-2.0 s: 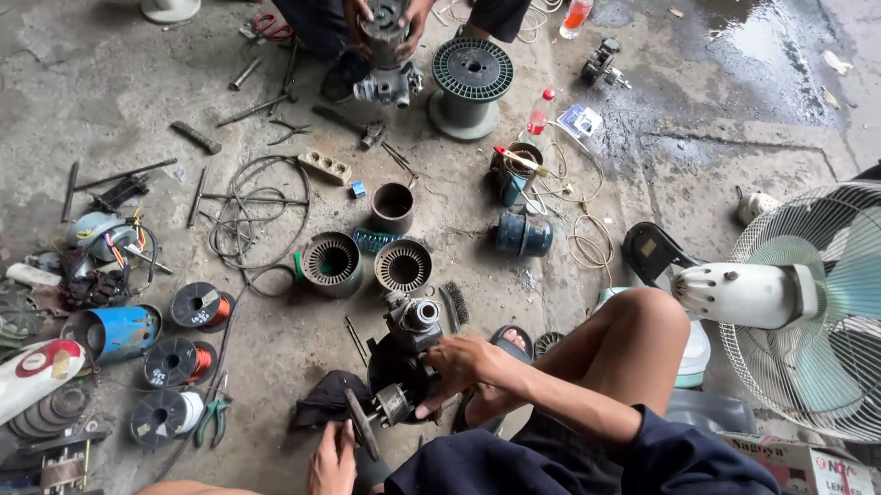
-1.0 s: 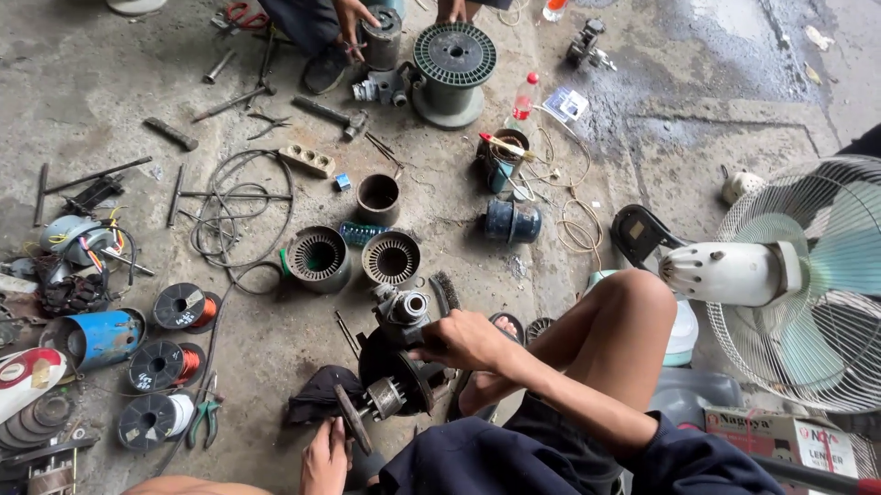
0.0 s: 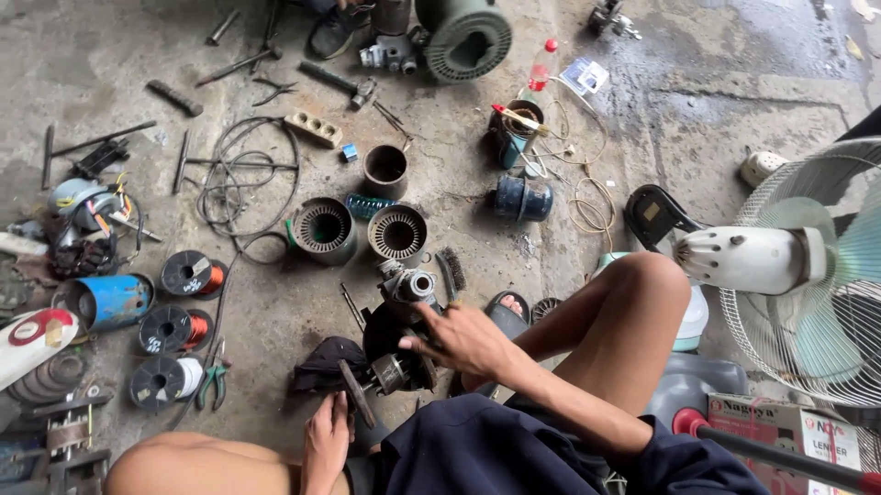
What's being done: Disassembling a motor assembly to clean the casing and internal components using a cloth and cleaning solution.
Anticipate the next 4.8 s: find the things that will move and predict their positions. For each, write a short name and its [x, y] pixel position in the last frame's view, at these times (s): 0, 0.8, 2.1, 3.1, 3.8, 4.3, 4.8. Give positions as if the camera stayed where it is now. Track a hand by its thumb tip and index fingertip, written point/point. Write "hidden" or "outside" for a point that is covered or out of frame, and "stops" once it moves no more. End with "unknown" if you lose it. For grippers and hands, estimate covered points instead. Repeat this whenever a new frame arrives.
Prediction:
right hand: [404, 355]/[415, 300] [427, 334]/[430, 316] [419, 344]/[423, 321] [416, 349]/[432, 314] [428, 339]/[426, 328] [413, 358]/[431, 322] [410, 347]/[429, 323]

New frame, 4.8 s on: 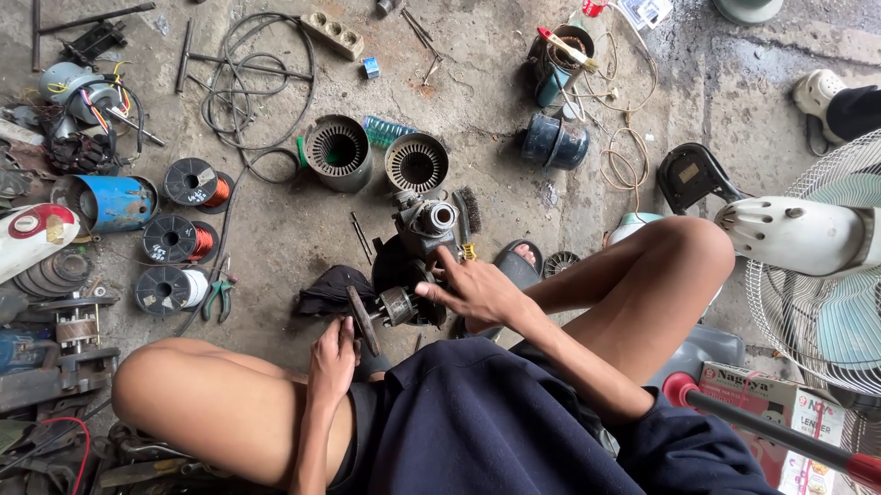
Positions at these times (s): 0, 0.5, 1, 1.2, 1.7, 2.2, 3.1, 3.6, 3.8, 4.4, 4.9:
grey pump motor assembly with exposed rotor: [414, 269] [418, 270] [415, 270] [413, 270] [412, 271] [414, 267] [420, 268] [423, 266] [425, 264] [425, 270] [397, 227]
left hand: [346, 321]/[357, 338] [349, 321]/[359, 335] [346, 320]/[356, 339] [347, 323]/[353, 338] [347, 322]/[353, 341] [351, 323]/[350, 327] [347, 321]/[342, 316] [321, 303]/[338, 329] [321, 255]/[345, 272] [336, 248]/[353, 255] [304, 217]/[319, 220]
right hand: [425, 283]/[445, 260] [436, 270]/[452, 257] [447, 266]/[457, 256] [427, 291]/[443, 264] [446, 271]/[463, 244] [441, 277]/[449, 265] [476, 249]/[478, 246] [447, 234]/[456, 238] [444, 257]/[441, 238] [427, 240]/[448, 233] [420, 206]/[422, 200]

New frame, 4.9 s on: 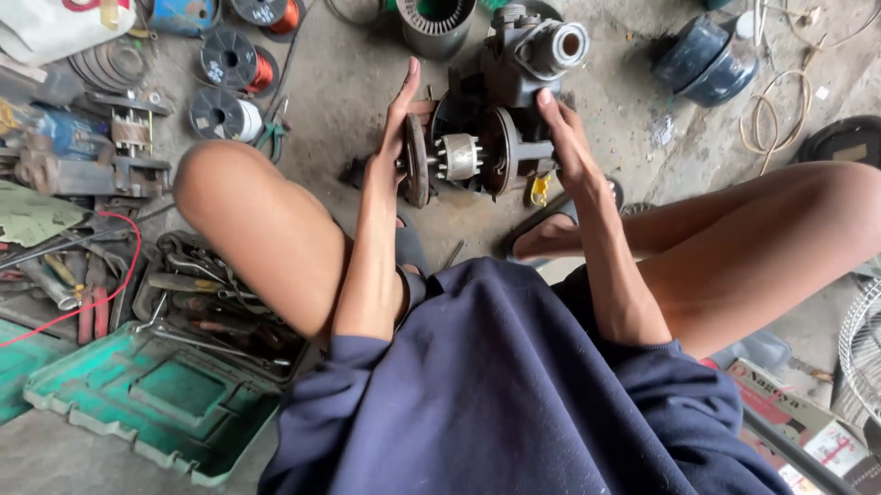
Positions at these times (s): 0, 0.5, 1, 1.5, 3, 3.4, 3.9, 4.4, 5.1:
grey pump motor assembly with exposed rotor: [501, 118] [510, 123] [510, 123] [512, 115] [508, 180] [514, 177] [522, 171] [525, 147] [514, 140]
yellow-handled wire brush: [541, 182] [541, 182] [547, 151] [561, 137] [551, 190] stops
small plastic bottle with blue cap: [520, 1] [520, 1] [520, 1] [520, 1] [520, 1] [506, 9] outside [604, 35] [599, 63]
left hand: [411, 67]/[419, 81] [383, 94]/[417, 100] [478, 194]/[475, 130] [467, 173]/[453, 141] [500, 238]/[481, 178] [520, 251]/[483, 181] [527, 241]/[488, 174] [525, 220]/[493, 161] [500, 211]/[480, 150]
right hand: [549, 93]/[540, 94] [615, 119]/[567, 119] [521, 180]/[551, 183] [545, 161]/[552, 172] [562, 50]/[572, 38] [534, 58]/[542, 46] outside [609, 50]/[644, 28] [646, 55]/[669, 39]

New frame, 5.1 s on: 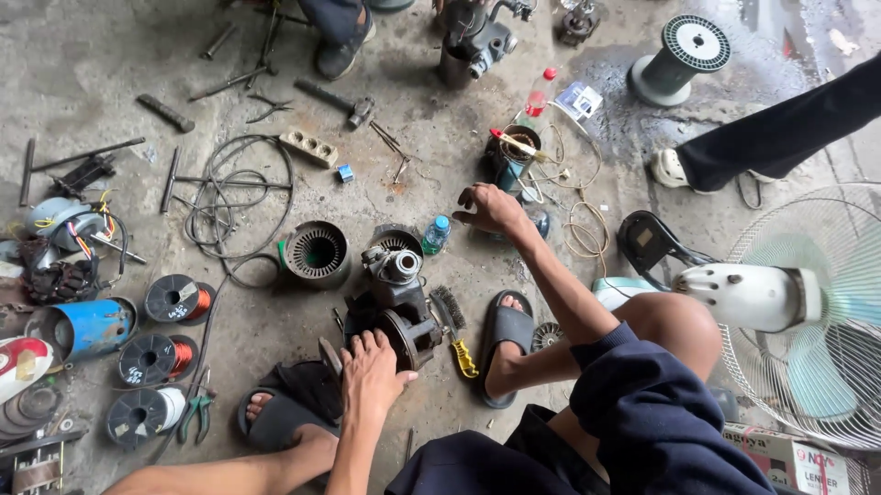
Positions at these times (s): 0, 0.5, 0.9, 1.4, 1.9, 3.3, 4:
grey pump motor assembly with exposed rotor: [396, 313] [390, 314] [390, 318] [357, 324] stops
small plastic bottle with blue cap: [436, 235] [436, 235] [427, 239] [400, 167] [235, 302] [206, 307] [297, 346]
black cloth rag: [306, 385] [306, 385] [306, 385] [306, 385] [296, 401] [143, 317] [187, 301]
left hand: [415, 377]/[374, 334] [412, 376]/[370, 336] [397, 361]/[371, 335] [348, 342]/[339, 316] [321, 391]/[278, 407] [217, 372]/[151, 310] [278, 316]/[213, 294]
right hand: [457, 219]/[465, 204] [442, 225]/[439, 195] [436, 230]/[431, 213] [409, 165]/[403, 139] [231, 294]/[221, 281] [225, 323]/[145, 246] [258, 330]/[246, 228]

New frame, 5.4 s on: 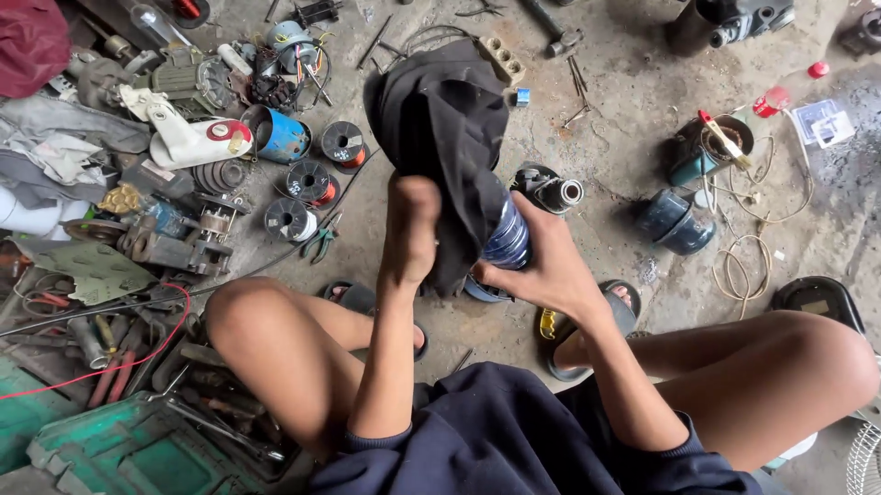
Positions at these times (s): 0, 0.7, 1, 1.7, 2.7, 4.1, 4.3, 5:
small plastic bottle with blue cap: [502, 245] [514, 317] [511, 310] [464, 168] [408, 176] [399, 206] stops
black cloth rag: [443, 138] [506, 203] [515, 201] [367, 168] [370, 173] [345, 194] [337, 135] [472, 110]
left hand: [423, 201]/[439, 176] [511, 223]/[495, 169] [500, 201]/[485, 156] [390, 166]/[375, 168] [427, 193]/[399, 205] [322, 205]/[342, 200] [345, 198]/[353, 183] [459, 99]/[445, 82]
right hand: [471, 274]/[489, 224] [513, 328]/[483, 332] [515, 328]/[487, 327] [445, 217]/[441, 149] [404, 137]/[424, 147] [360, 168]/[368, 153] [368, 196]/[363, 124] [520, 89]/[530, 76]

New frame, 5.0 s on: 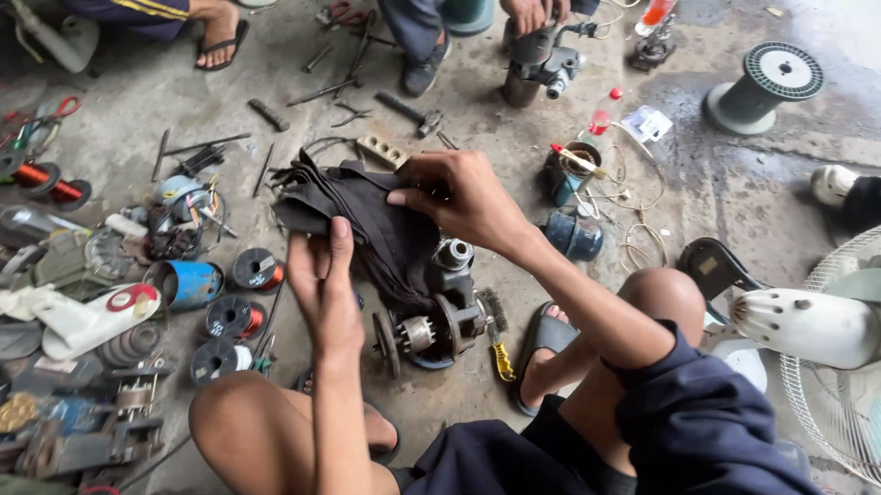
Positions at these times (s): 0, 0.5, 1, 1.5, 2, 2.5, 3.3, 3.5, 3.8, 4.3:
grey pump motor assembly with exposed rotor: [440, 309] [440, 309] [440, 309] [440, 309] [440, 309] [440, 309] [440, 309] [440, 309] [428, 326] [436, 317]
yellow-handled wire brush: [497, 340] [497, 340] [497, 340] [497, 340] [497, 340] [497, 340] [487, 354] [492, 344] [526, 287] [472, 300]
black cloth rag: [365, 223] [354, 208] [405, 258] [408, 265] [403, 266] [198, 384] [275, 380] stops
left hand: [349, 220]/[333, 208] [337, 258]/[368, 251] [390, 243]/[404, 271] [386, 272]/[380, 269] [410, 318]/[389, 281] [206, 453]/[192, 443] [362, 326]/[330, 316] [395, 329]/[366, 315] [388, 328]/[373, 321] [330, 350]/[339, 386]
right hand: [397, 198]/[402, 185] [384, 277]/[360, 238] [410, 275]/[413, 242] [431, 246]/[417, 230] [432, 264]/[402, 262] [513, 288]/[520, 292] [476, 377]/[491, 378] [491, 359]/[496, 366] [531, 300]/[525, 320] [505, 329]/[506, 353]

